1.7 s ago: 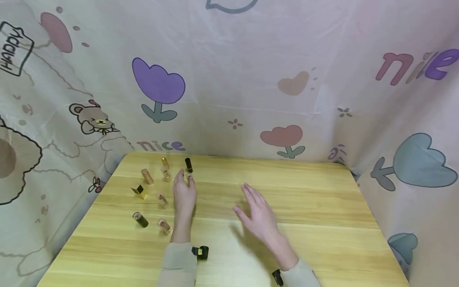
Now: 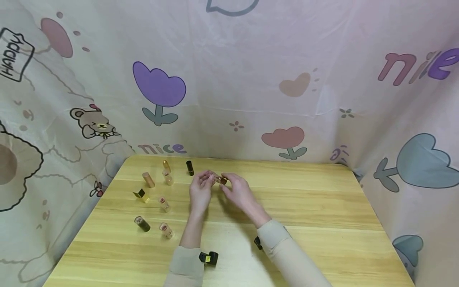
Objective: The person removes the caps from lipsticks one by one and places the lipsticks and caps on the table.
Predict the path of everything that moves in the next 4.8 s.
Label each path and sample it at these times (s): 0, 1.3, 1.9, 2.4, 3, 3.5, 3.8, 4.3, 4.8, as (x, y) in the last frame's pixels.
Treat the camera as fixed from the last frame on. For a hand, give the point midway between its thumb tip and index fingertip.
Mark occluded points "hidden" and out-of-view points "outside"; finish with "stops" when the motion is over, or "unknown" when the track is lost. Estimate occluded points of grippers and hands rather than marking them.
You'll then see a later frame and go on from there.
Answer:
gold lipstick tube: (223, 180) (233, 183) (242, 180) (261, 165) stops
clear lipstick cap: (214, 177) (223, 178) (211, 173) (231, 164) (243, 161) stops
left hand: (205, 175) (213, 177) (205, 171) (227, 161) (239, 159) (239, 162) (239, 162) (232, 158) (194, 151)
right hand: (216, 181) (224, 186) (237, 182) (255, 168) stops

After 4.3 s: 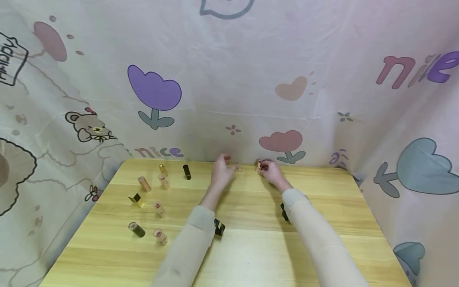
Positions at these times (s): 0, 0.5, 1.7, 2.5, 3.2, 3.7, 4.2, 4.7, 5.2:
black and gold lipstick tube: (188, 176) hidden (190, 173) (214, 169) (232, 170) (236, 172) (238, 172) (241, 173) (244, 173)
black lipstick cap: (186, 169) hidden (185, 169) (204, 164) (221, 165) (225, 166) (228, 167) (230, 168) (234, 167)
left hand: (229, 161) (190, 155) (179, 170) (198, 165) (214, 165) (219, 166) (221, 167) (223, 168) (227, 168)
right hand: (255, 170) (255, 170) (256, 164) (238, 156) (223, 167) (226, 170) (229, 171) (231, 173) (235, 173)

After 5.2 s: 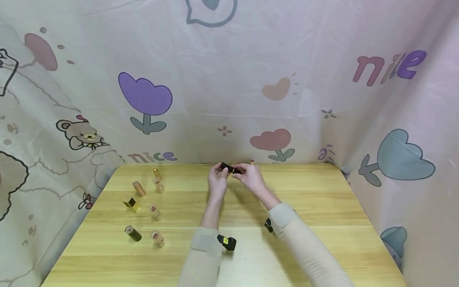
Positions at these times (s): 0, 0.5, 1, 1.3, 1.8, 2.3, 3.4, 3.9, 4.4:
black and gold lipstick tube: (237, 171) (238, 173) (239, 172) (240, 172) (241, 172) (249, 171) (256, 167) (255, 172) (254, 174)
right hand: (228, 172) (229, 175) (230, 174) (231, 173) (233, 174) (244, 173) (252, 172) (251, 177) (250, 179)

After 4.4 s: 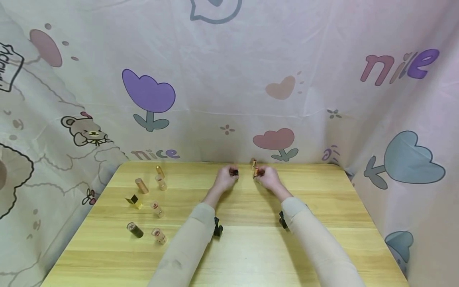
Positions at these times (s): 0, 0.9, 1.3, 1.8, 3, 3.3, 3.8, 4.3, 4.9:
rose-gold lipstick tube: (160, 238) (160, 238) (160, 238) hidden (164, 232) (171, 232) (188, 212) (210, 189) (235, 175)
clear lipstick cap: (156, 233) (156, 233) (156, 233) hidden (160, 227) (165, 225) (182, 206) (203, 185) (227, 172)
left hand: (233, 175) (225, 173) (203, 181) (161, 208) (160, 230) (163, 226) (177, 203) (197, 183) (222, 170)
right hand: (252, 178) (252, 178) (252, 178) (252, 178) (253, 178) (252, 178) (255, 171) (248, 169) (230, 178)

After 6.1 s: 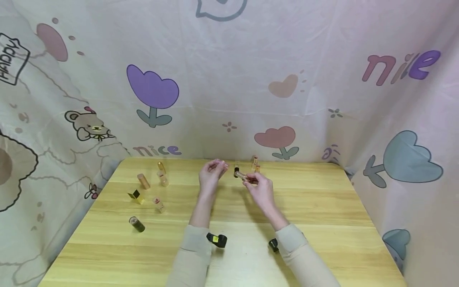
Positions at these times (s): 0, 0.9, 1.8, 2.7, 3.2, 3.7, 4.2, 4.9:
rose-gold lipstick tube: (246, 178) (260, 176) (257, 182) stops
clear lipstick cap: (223, 167) (227, 173) (233, 180) stops
left hand: (219, 163) (225, 172) (232, 183) (230, 182) (212, 177) (168, 185) (151, 199) (151, 202)
right hand: (240, 180) (255, 178) (253, 185) stops

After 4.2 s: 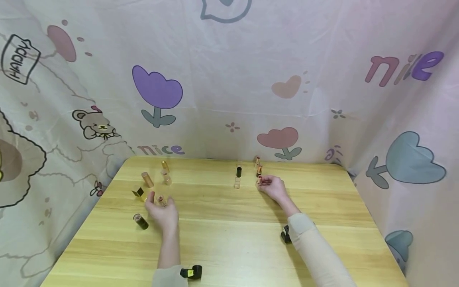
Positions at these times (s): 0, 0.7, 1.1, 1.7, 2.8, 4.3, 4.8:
rose-gold lipstick tube: (163, 203) (162, 205) (164, 203) (180, 195) (225, 192) (250, 189) (260, 190)
clear lipstick cap: (161, 199) (159, 201) (160, 199) (175, 192) (217, 191) (215, 191) (232, 192)
left hand: (154, 197) (155, 200) (156, 199) (169, 192) (208, 190) (211, 189) (231, 192)
right hand: (255, 186) (257, 185) (260, 179) (251, 174) (221, 193) (246, 193) (252, 194)

